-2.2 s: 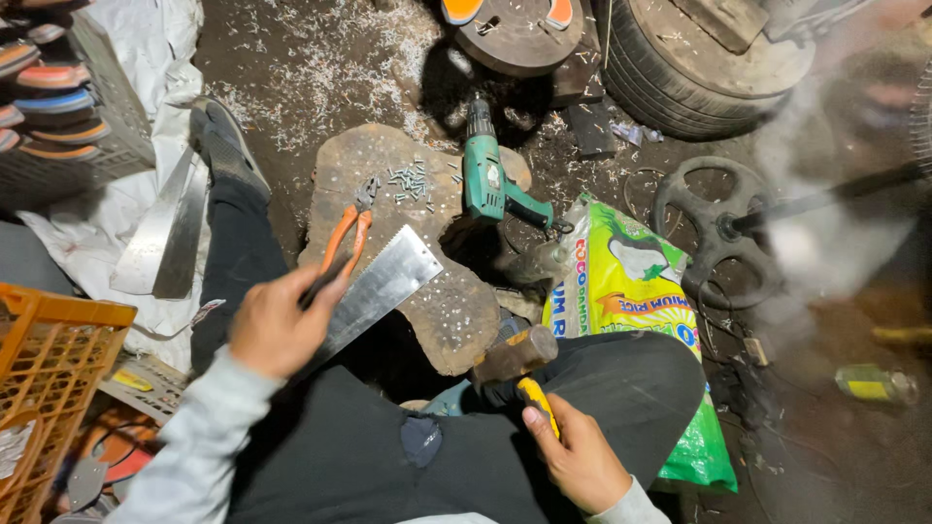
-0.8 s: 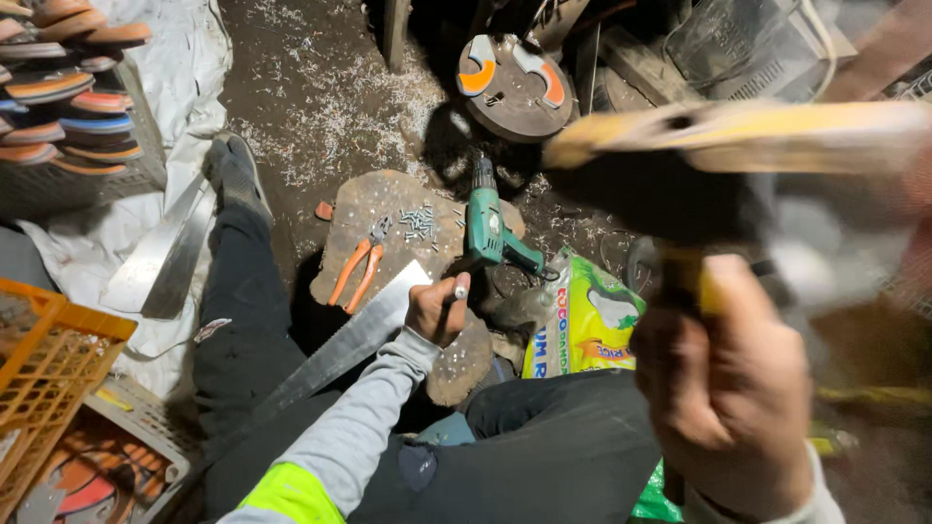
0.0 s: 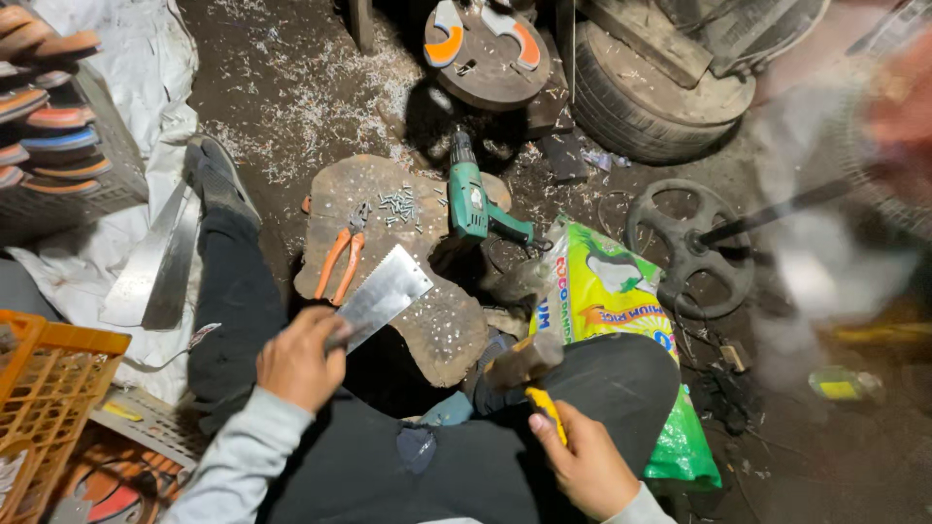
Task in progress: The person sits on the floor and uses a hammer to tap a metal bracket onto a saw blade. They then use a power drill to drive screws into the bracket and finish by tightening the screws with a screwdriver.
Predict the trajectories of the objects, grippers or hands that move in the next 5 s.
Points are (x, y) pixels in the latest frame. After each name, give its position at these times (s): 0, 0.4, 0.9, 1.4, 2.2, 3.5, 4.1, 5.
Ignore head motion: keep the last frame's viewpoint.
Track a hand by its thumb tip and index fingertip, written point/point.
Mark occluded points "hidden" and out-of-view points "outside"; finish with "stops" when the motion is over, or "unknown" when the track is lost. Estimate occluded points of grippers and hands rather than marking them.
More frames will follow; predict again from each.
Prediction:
yellow-handled hammer: (533, 381) (519, 383) (470, 280) (428, 263) (460, 269) (461, 317) stops
steel saw blade: (371, 303) (353, 332) (360, 324) (355, 338) (350, 353) (474, 395) (576, 212) (484, 225)
dark metal punch: (335, 339) (320, 361) (322, 331) (324, 334) (305, 364) (382, 419) (374, 359) hidden
grey and orange saw handle: (306, 205) (306, 205) (306, 205) (306, 205) (306, 205) (306, 205) (306, 205) (341, 184)
left hand: (339, 340)/(336, 311) (331, 383)/(331, 347) (337, 344)/(319, 360) (339, 343)/(319, 359) (325, 382)/(322, 389) (388, 432)/(382, 458) (374, 369)/(370, 362) (340, 206)/(341, 203)
right hand: (534, 416)/(543, 427) (525, 417)/(537, 430) (468, 316)/(481, 317) (420, 286)/(439, 285) (455, 293)/(477, 299) (432, 411)/(424, 383) (589, 222)/(573, 207) (516, 219)/(520, 211)

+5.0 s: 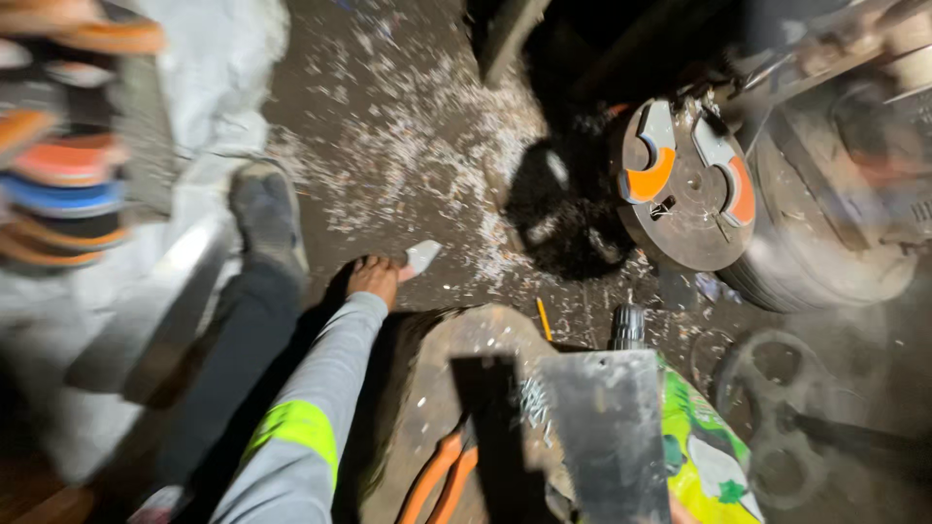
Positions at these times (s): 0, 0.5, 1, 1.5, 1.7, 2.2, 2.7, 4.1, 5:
yellow-handled hammer: outside outside outside outside outside outside outside outside (580, 468)
steel saw blade: (612, 444) (858, 469) outside outside outside outside outside outside outside
grey and orange saw handle: (411, 263) (373, 260) outside hidden outside outside outside outside outside
left hand: (392, 273)/(393, 265) (361, 261)/(353, 243) outside outside outside outside outside outside outside
right hand: (683, 494)/(673, 451) outside/(807, 514) outside outside outside outside outside outside outside

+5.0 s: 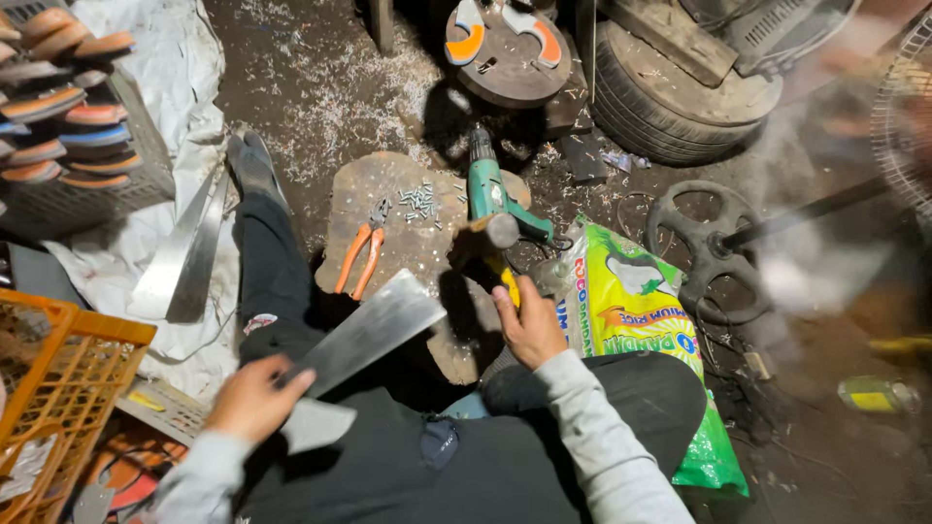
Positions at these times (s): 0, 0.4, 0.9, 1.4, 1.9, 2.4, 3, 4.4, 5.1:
yellow-handled hammer: (495, 259) (466, 252) (443, 244) (455, 245) (450, 268) (427, 264) (436, 251) hidden hidden
steel saw blade: (364, 335) (379, 325) (382, 323) (384, 313) (384, 313) (381, 325) (378, 325) (500, 337) (507, 362)
grey and orange saw handle: (313, 426) (313, 426) (313, 426) (313, 426) (313, 426) (313, 426) (313, 426) (363, 347) (374, 348)
left hand: (310, 375)/(290, 377) (348, 352)/(328, 347) (352, 350)/(333, 348) (352, 355)/(333, 351) (361, 343)/(341, 338) (359, 342)/(339, 335) (341, 366)/(320, 360) (361, 302)/(374, 268) (375, 303)/(389, 272)
right hand: (497, 292)/(511, 295) (470, 287)/(486, 290) (454, 274)/(470, 279) (460, 288)/(479, 289) (461, 293)/(478, 292) (442, 295)/(461, 291) (443, 281)/(463, 287) (457, 304)/(496, 309) (453, 335)/(486, 338)

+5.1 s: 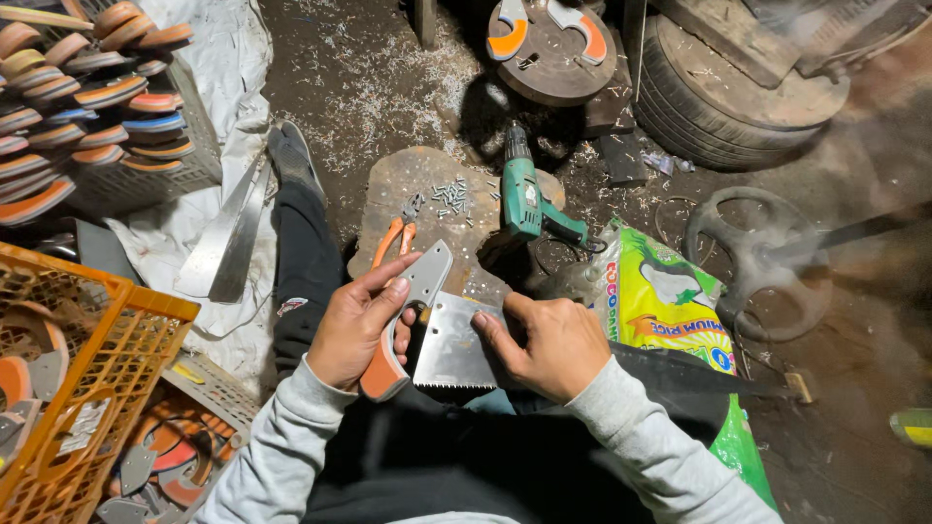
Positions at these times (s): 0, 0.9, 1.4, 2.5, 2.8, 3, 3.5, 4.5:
steel saw blade: (532, 352) (568, 365) (575, 379) (578, 381) (576, 382) (589, 361) (373, 223) (459, 176)
grey and orange saw handle: (403, 317) (426, 354) (445, 372) (450, 381) (448, 381) (432, 400) (313, 367) (405, 310)
left hand: (403, 286)/(418, 257) (440, 370)/(467, 323) (446, 389)/(470, 340) (450, 399)/(477, 348) (452, 402)/(474, 351) (464, 414)/(485, 372) (316, 356)/(330, 331) (395, 270)/(423, 274)
right hand: (478, 322)/(512, 327) (497, 349)/(534, 342) (512, 370)/(555, 358) (518, 383)/(567, 370) (517, 380)/(563, 364) (511, 381)/(547, 350) (484, 220)/(489, 213) (443, 276)/(443, 259)

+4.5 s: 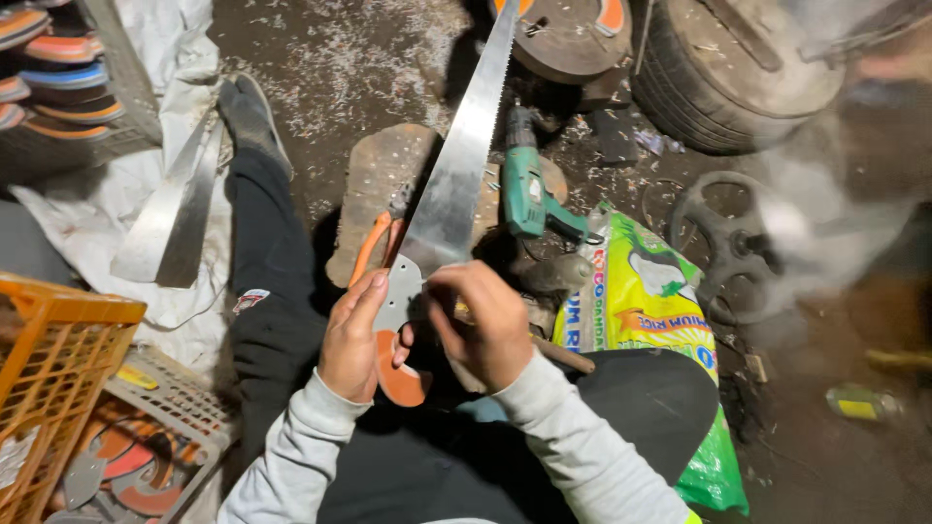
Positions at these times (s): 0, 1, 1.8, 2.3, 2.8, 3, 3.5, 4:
steel saw blade: (459, 167) (497, 176) (344, 161) (394, 162) (458, 153) (447, 159) (422, 150) (346, 148)
grey and orange saw handle: (393, 327) (420, 355) (311, 313) (347, 317) (394, 333) (392, 335) (378, 326) (325, 303)
left hand: (380, 278)/(411, 281) (413, 302)/(435, 298) (284, 265)/(315, 247) (321, 263)/(355, 262) (372, 281)/(404, 265) (372, 283)/(405, 270) (356, 278)/(384, 262) (293, 255)/(326, 249)
right hand: (440, 292)/(443, 276) (434, 306)/(445, 300) (427, 209)/(447, 199) (448, 189)/(451, 181) (419, 320)/(419, 311) (415, 328)/(417, 316) (398, 306)/(427, 318) (437, 200)/(453, 203)

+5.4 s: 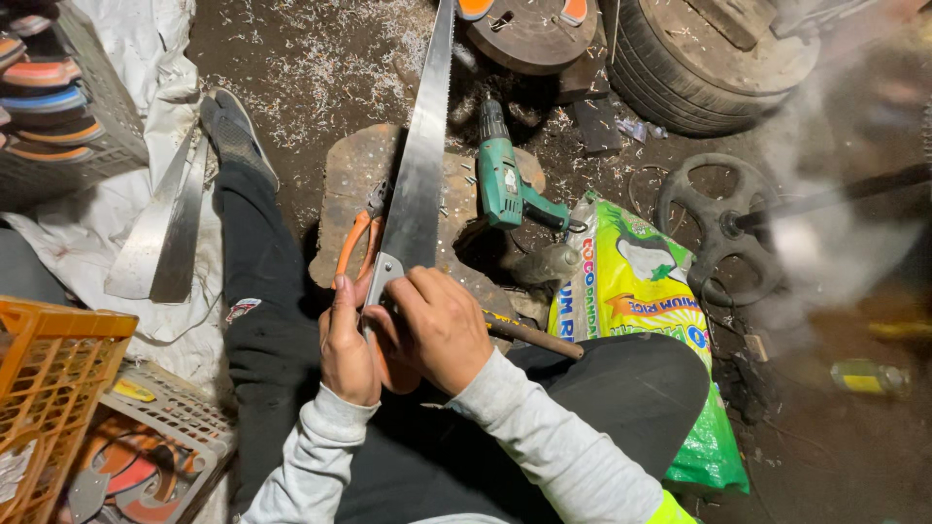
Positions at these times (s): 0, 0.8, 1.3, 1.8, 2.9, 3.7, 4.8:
steel saw blade: (422, 160) (397, 173) (415, 100) (449, 47) (459, 93) (467, 84) (464, 85)
grey and orange saw handle: (384, 313) (370, 347) (345, 255) (356, 198) (354, 208) stops
green power drill: (504, 183) (504, 183) (491, 184) (495, 235) (454, 273) stops
left hand: (335, 281)/(381, 267) (374, 278)/(382, 286) (377, 198)/(366, 214) (392, 136)/(373, 140) (380, 156)/(369, 138) (373, 158)/(365, 138) (366, 164)/(360, 152)
right hand: (378, 315)/(403, 307) (523, 216)/(528, 204) (509, 221)/(519, 176) (517, 238)/(512, 201) (501, 263)/(468, 216) (496, 266)/(488, 250) (496, 265)/(480, 237)

